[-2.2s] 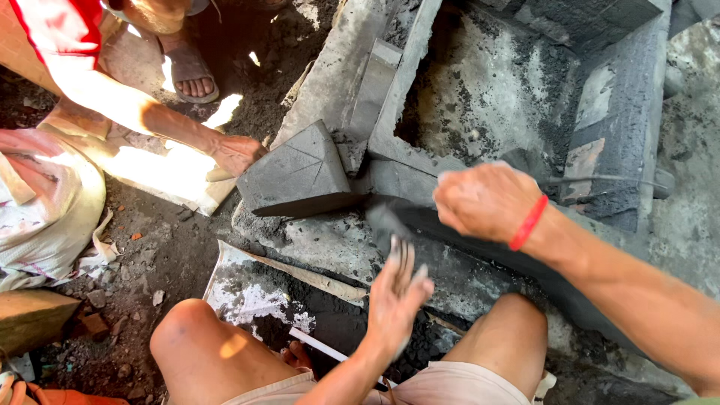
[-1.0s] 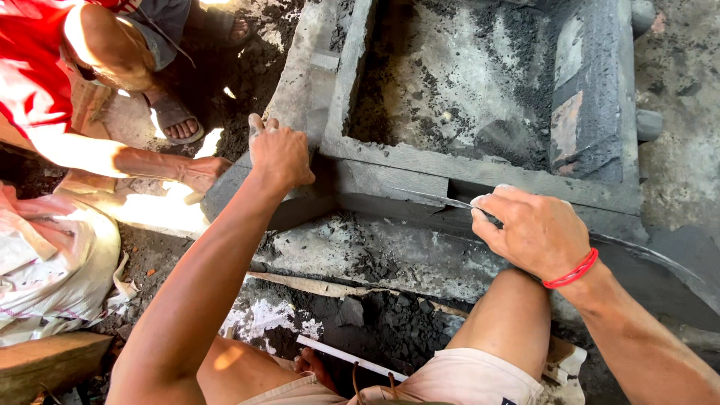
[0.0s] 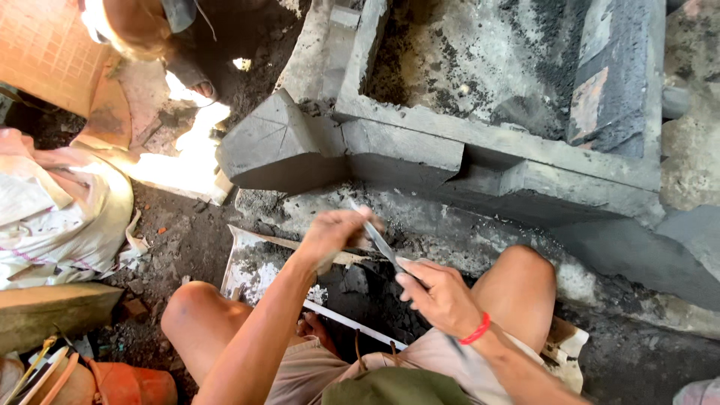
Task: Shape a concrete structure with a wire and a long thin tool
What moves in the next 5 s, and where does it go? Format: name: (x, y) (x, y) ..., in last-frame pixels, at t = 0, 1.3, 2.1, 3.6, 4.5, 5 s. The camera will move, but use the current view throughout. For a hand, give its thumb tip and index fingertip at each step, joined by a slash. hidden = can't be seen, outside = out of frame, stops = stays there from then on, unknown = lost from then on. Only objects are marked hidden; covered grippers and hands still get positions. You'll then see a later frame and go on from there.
long thin double-ended metal carving blade: (416, 283) (433, 91) (404, 75) (391, 239) (349, 216) (364, 222)
left hand: (369, 209)/(376, 225) (346, 257)/(339, 249) (343, 258)/(333, 247) (379, 176)/(384, 190) (353, 179)/(365, 177) (366, 181)/(378, 183)
right hand: (397, 279)/(391, 267) (376, 112)/(398, 116) (375, 97)/(381, 108) (389, 238)/(379, 222) (347, 194)/(348, 184) (362, 196)/(366, 186)

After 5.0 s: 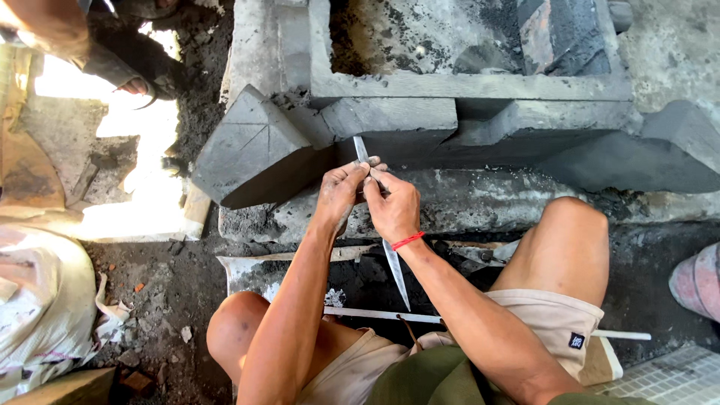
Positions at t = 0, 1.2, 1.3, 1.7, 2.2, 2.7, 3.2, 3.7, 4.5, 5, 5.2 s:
long thin double-ended metal carving blade: (378, 207) (419, 199) (418, 199) (422, 202) (466, 257) (442, 213) (383, 178) (338, 160) (332, 166) (334, 166) (338, 159)
left hand: (370, 162)/(381, 162) (374, 163)/(351, 116) (374, 163)/(352, 117) (375, 164)/(350, 119) (419, 218)/(418, 214) (361, 185)/(367, 190) (336, 155)/(346, 161) (311, 150)/(319, 151) (310, 152)/(321, 160) stops
right hand: (368, 180)/(368, 169) (405, 178)/(406, 166) (404, 183)/(405, 170) (402, 184)/(401, 174) (452, 264)/(445, 240) (434, 212)/(422, 201) (368, 173)/(355, 163) (322, 155)/(313, 147) (320, 156)/(309, 147) (324, 154)/(312, 143) (325, 153)/(314, 142)

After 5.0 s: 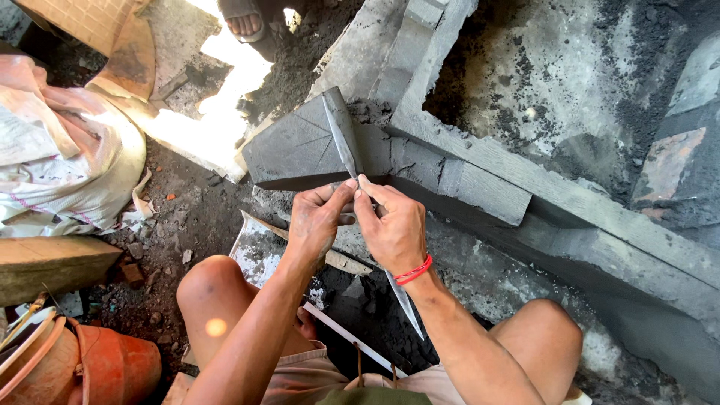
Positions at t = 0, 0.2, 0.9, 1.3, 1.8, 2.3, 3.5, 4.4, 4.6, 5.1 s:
long thin double-ended metal carving blade: (368, 207) (373, 205) (374, 205) (374, 202) (375, 201) (378, 194) (380, 199) (389, 194) stops
left hand: (355, 182)/(362, 190) (355, 183)/(358, 199) (357, 87)/(324, 104) (362, 92)/(327, 105) (362, 94)/(325, 103) (365, 94)/(324, 103) (380, 90)/(327, 98) (376, 28)/(326, 68) (361, 61)/(325, 89) (344, 64)/(309, 89)
right hand: (362, 195)/(357, 178) (363, 195)/(360, 177) (362, 188)/(362, 174) (365, 188)/(365, 175) (367, 184)/(364, 171) (370, 179)/(367, 166) (370, 190)/(369, 175) (382, 185)/(377, 171) (376, 184)/(372, 171) (378, 180)/(376, 167)

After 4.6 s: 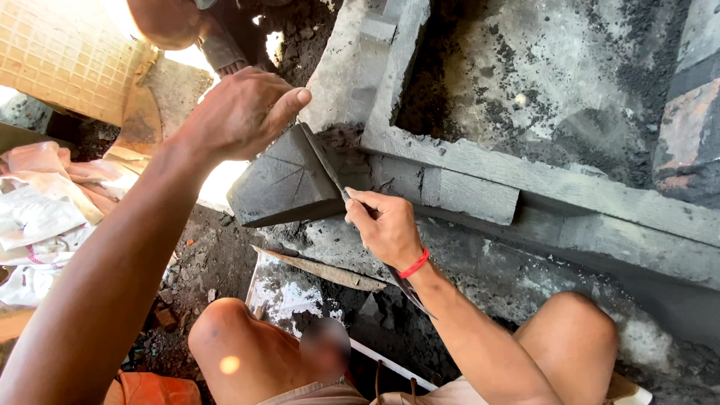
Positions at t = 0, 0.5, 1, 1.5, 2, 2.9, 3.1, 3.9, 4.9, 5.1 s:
long thin double-ended metal carving blade: (363, 216) (364, 214) (365, 212) (372, 213) (378, 213) (365, 268) (386, 321) (360, 253) (363, 248) (393, 309)
left hand: (306, 95)/(287, 125) (291, 102)/(272, 128) (280, 111)/(267, 131) (314, 204)/(313, 208) (345, 263)/(308, 281) (339, 255)/(346, 257) (300, 224)/(318, 255) (352, 223)/(345, 214) (363, 227)/(370, 225) (379, 258)/(375, 278)
right hand: (353, 205)/(349, 193) (354, 201)/(351, 188) (356, 199)/(349, 189) (363, 200)/(356, 189) (368, 191)/(356, 187) (352, 262)/(341, 250) (374, 319)/(365, 303) (361, 242)/(350, 227) (355, 245)/(357, 235) (387, 313)/(389, 301)

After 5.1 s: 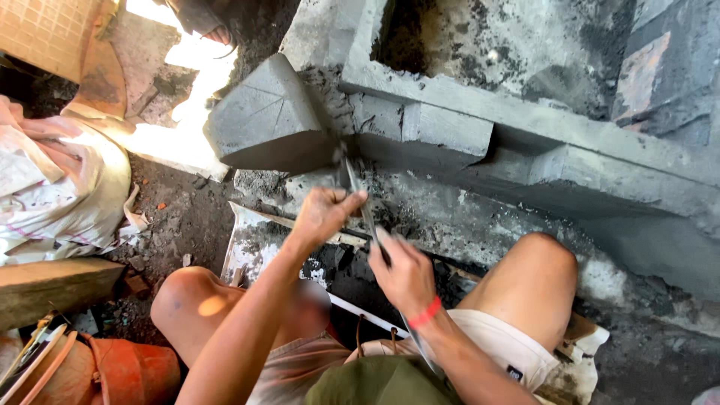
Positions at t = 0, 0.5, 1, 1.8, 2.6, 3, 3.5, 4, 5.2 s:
long thin double-ended metal carving blade: (377, 245) (342, 194) (339, 186) (365, 222) (337, 183) (360, 221) (344, 196) (342, 183) (374, 229)
left hand: (362, 196)/(359, 217) (345, 171)/(342, 180) (336, 165)/(338, 178) (358, 178)/(350, 199) (332, 160)/(334, 182) (349, 181)/(346, 201) (341, 175)/(340, 188) (336, 162)/(336, 181) (345, 189)/(337, 145)
right hand: (371, 250)/(373, 238) (343, 183)/(332, 173) (330, 179)/(331, 168) (363, 218)/(353, 208) (326, 177)/(324, 170) (351, 219)/(350, 208) (339, 187)/(332, 174) (334, 176)/(331, 165) (362, 222)/(363, 209)

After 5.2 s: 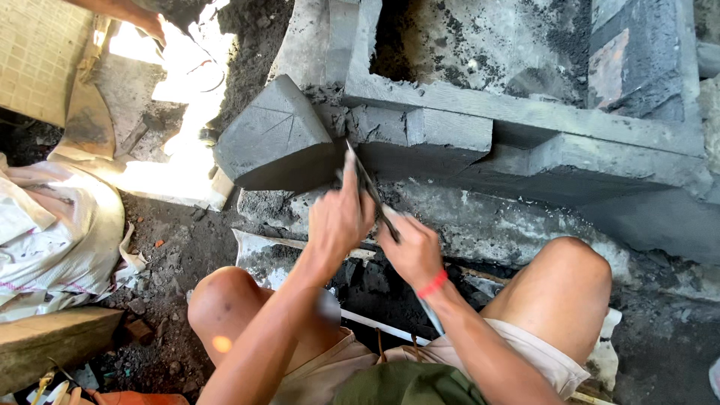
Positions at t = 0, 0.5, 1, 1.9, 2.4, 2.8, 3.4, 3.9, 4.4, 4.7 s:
long thin double-ended metal carving blade: (393, 233) (431, 250) (440, 260) (353, 199) (365, 203) (364, 205) (366, 195) (395, 244) (396, 215) (395, 214)
left hand: (364, 194)/(350, 153) (367, 161)/(333, 117) (391, 213)/(365, 202) (348, 180)/(350, 196) (360, 173)/(360, 192) (366, 175)/(362, 195) (362, 170)/(359, 188) (393, 174)/(396, 194) (398, 181)/(392, 198) (398, 181)/(389, 200)
right hand: (380, 227)/(379, 214) (420, 239)/(422, 228) (426, 248)/(430, 235) (345, 190)/(343, 181) (353, 191)/(352, 180) (352, 193)/(353, 182) (356, 180)/(356, 172) (392, 236)/(397, 219) (391, 204)/(396, 192) (391, 202)/(396, 191)

